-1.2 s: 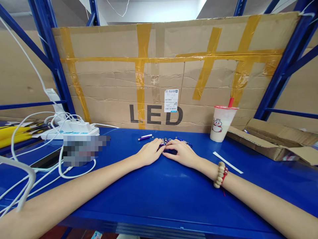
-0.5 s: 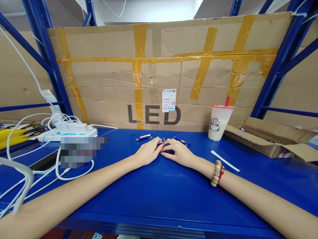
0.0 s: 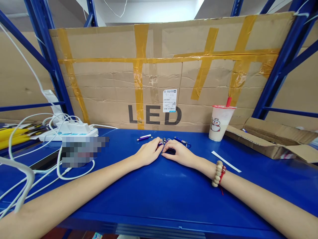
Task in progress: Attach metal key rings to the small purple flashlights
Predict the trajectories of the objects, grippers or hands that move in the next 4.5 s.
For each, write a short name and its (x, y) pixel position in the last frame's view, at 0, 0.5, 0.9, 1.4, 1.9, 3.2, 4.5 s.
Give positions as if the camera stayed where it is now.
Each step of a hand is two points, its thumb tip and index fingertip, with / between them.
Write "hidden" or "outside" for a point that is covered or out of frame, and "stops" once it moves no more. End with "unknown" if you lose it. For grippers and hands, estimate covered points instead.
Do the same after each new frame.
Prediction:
right hand: (163, 154)/(164, 154) (164, 153)/(164, 154) (164, 153)/(164, 153) (166, 146)/(162, 144) (166, 144)/(164, 143) (165, 146)/(165, 147) (166, 145)/(166, 148)

